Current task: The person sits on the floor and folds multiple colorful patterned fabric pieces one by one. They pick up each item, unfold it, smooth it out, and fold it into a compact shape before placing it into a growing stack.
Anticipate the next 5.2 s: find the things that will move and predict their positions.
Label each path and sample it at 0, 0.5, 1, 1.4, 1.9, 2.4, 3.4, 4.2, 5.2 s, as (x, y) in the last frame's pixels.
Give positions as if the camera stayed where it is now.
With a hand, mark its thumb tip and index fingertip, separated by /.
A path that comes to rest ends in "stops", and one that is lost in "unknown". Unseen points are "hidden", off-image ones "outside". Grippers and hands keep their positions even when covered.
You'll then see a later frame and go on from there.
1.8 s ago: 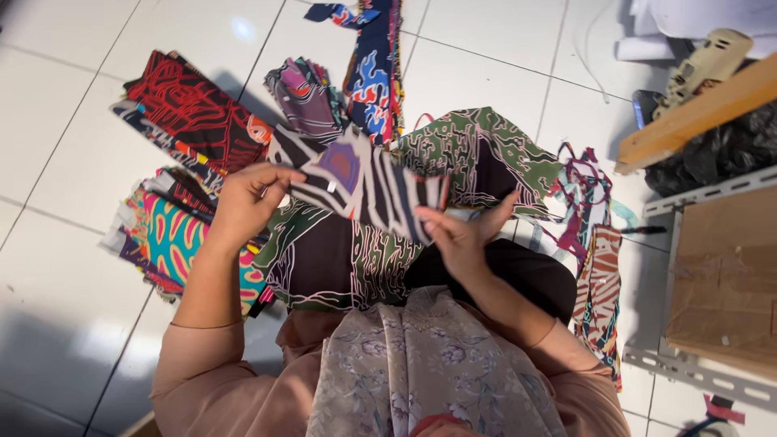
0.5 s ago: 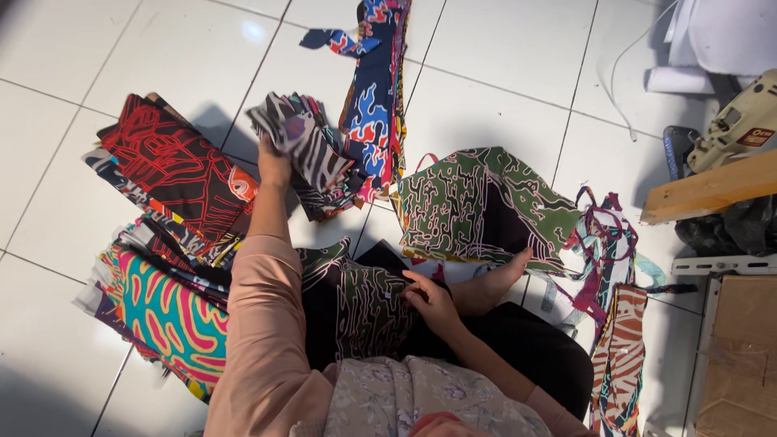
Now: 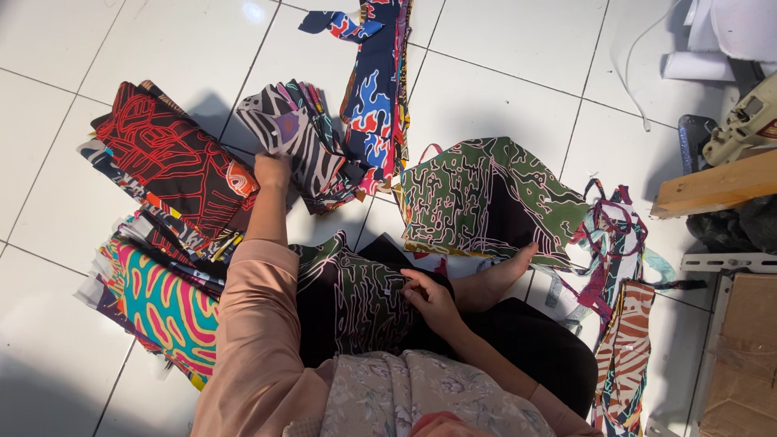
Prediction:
zebra-striped fabric with purple patch: (293, 138) (285, 131) (313, 101) stops
green and black patterned fabric: (346, 303) (346, 303) (346, 303) (346, 303) (346, 303) (346, 303) (346, 303) (363, 243) (381, 240)
green and black patterned fabric: (488, 200) (488, 200) (488, 200) (488, 200) (517, 180) (512, 182) (549, 160) (558, 326) (525, 299)
left hand: (286, 152)/(268, 151) (282, 144)/(259, 130) (370, 129)/(361, 97) (424, 192)/(417, 177) (411, 207)/(402, 196) (414, 213)/(412, 203) (437, 191)/(434, 182) (389, 297)/(390, 293) (406, 271)/(408, 263)
right hand: (408, 293)/(403, 270) (407, 291)/(401, 270) (429, 254)/(428, 253) (430, 221)/(430, 217) (430, 215)/(432, 212) (430, 220)/(433, 211) (578, 177)/(578, 169) (480, 312)/(485, 309) (433, 272)/(433, 267)

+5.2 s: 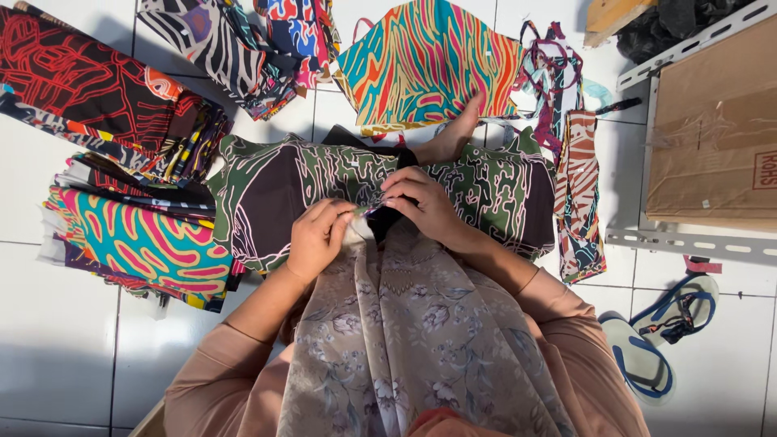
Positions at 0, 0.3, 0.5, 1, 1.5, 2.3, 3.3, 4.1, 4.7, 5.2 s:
green and black patterned fabric: (297, 197) (293, 201) (294, 196) (290, 194) (318, 172) (579, 189) (522, 210) (486, 208) (425, 129) (473, 99)
left hand: (354, 215)/(354, 205) (371, 207)/(370, 203) (365, 206)/(367, 201) (355, 204)/(359, 202) (319, 219)/(314, 203) (437, 238)/(457, 223) (462, 263)/(475, 257) (427, 179)/(426, 178) (366, 141)/(398, 112) (388, 69)/(361, 16)
right hand: (387, 205)/(386, 200) (385, 203)/(383, 196) (383, 201)/(377, 193) (387, 209)/(389, 204) (375, 185)/(372, 178) (665, 262)/(655, 263) (524, 270)/(532, 253) (535, 142)/(530, 143) (497, 127)/(487, 107) (591, 86)/(615, 49)

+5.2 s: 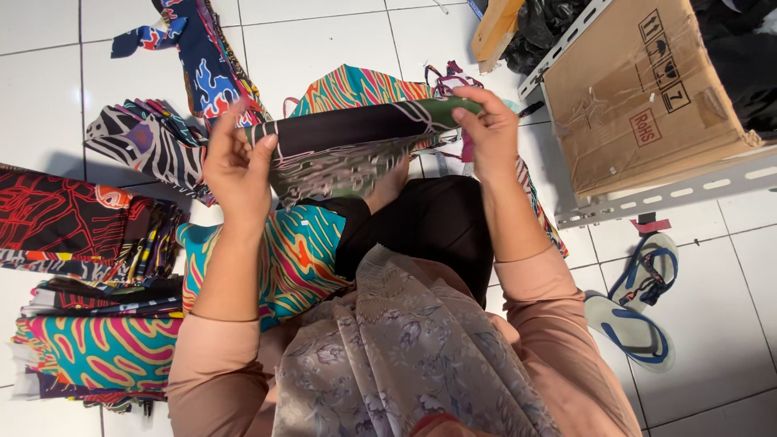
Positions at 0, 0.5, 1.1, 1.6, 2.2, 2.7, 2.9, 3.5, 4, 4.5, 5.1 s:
green and black patterned fabric: (352, 143) (456, 227) (457, 215) (240, 145) (167, 187) (164, 192) (167, 198) (171, 201) (174, 205) (130, 188) (130, 188)
teal, orange and pink striped fabric: (279, 257) (279, 257) (279, 257) (279, 257) (279, 257) (279, 257) (279, 257) (279, 257) (279, 257) (158, 352) (148, 354)
left hand: (275, 138)/(238, 104) (388, 242)/(387, 235) (421, 221)/(432, 201) (223, 161)/(214, 125) (157, 208)/(141, 203) (127, 215)/(137, 209) (133, 213)/(139, 212) (152, 220)/(168, 219) (153, 221)/(141, 230) (142, 265)/(139, 263) (148, 384)/(157, 375)
right hand: (451, 110)/(455, 80) (536, 203)/(540, 195) (498, 170)/(499, 164) (462, 163)/(457, 157) (437, 191)/(433, 186) (434, 192)/(430, 188) (389, 201)/(385, 191) (208, 219)/(215, 203) (216, 209)/(219, 196) (265, 319)/(264, 308) (254, 337)/(235, 334)

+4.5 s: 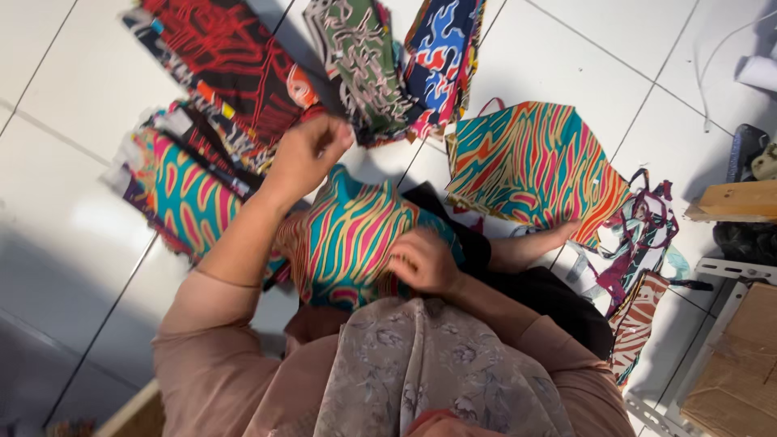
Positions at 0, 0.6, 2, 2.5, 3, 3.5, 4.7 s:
teal, orange and pink striped fabric: (358, 240) (334, 216) (367, 242) (365, 244) (365, 241) (371, 235) (654, 256)
left hand: (347, 142)/(343, 137) (248, 221)/(255, 219) (309, 229)/(285, 186) (308, 227)/(276, 184) (309, 228)/(303, 224) (286, 216)/(289, 212) (494, 231)/(507, 225)
right hand: (389, 261)/(395, 252) (359, 262)/(349, 248) (322, 227)/(325, 221) (325, 223)/(320, 225) (322, 227)/(318, 228) (339, 215)/(334, 220) (654, 370)/(666, 378)

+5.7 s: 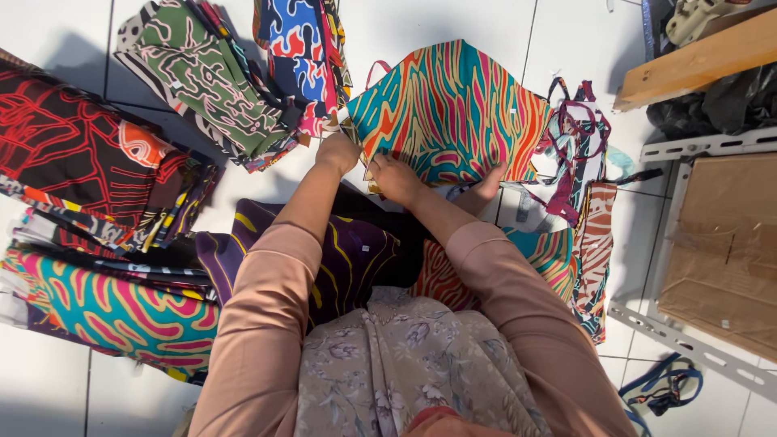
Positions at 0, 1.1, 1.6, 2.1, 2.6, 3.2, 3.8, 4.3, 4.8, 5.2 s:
teal, orange and pink striped fabric: (447, 115) (438, 110) (445, 108) (607, 107) (573, 220) (557, 236) (553, 234) (534, 234) (609, 252) (557, 244)
left hand: (361, 148)/(348, 153) (376, 153)/(367, 165) (358, 167)/(356, 168) (563, 157)/(589, 84) (638, 140)/(664, 131) (447, 259)/(465, 255) (453, 243)/(471, 240) (482, 290)/(496, 262) (501, 222)/(508, 218) (504, 197)/(498, 171)
right hand: (380, 177)/(377, 169) (384, 156)/(382, 156) (413, 131)/(409, 129) (683, 110)/(676, 105) (682, 250)/(701, 247) (588, 326)/(597, 322) (605, 328)/(612, 324) (579, 305)/(584, 297) (714, 314)/(724, 314) (704, 265)/(691, 262)

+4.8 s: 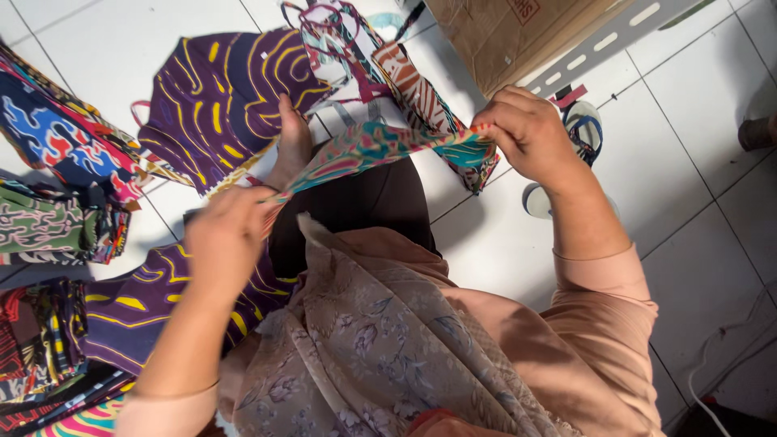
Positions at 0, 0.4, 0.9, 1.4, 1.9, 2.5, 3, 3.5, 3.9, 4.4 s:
teal, orange and pink striped fabric: (382, 148) (344, 179) (322, 208) (275, 142) (201, 178) (326, 168) (374, 187) (359, 172) (342, 175) outside
left hand: (267, 209)/(266, 202) (224, 197)/(197, 183) (227, 216)/(214, 207) (150, 174)/(143, 179) (250, 218)/(220, 191) (374, 277)/(386, 259) (326, 178)/(318, 165) (279, 189)/(282, 179) (337, 197)/(344, 187) outside
right hand: (475, 130)/(478, 124) (439, 99)/(437, 103) (399, 131)/(397, 131) (369, 29)/(373, 29) (276, 188)/(256, 172) (414, 128)/(401, 127) (433, 157)/(433, 133) (427, 201)/(417, 174) (378, 227)/(364, 216) (327, 214)/(305, 185)

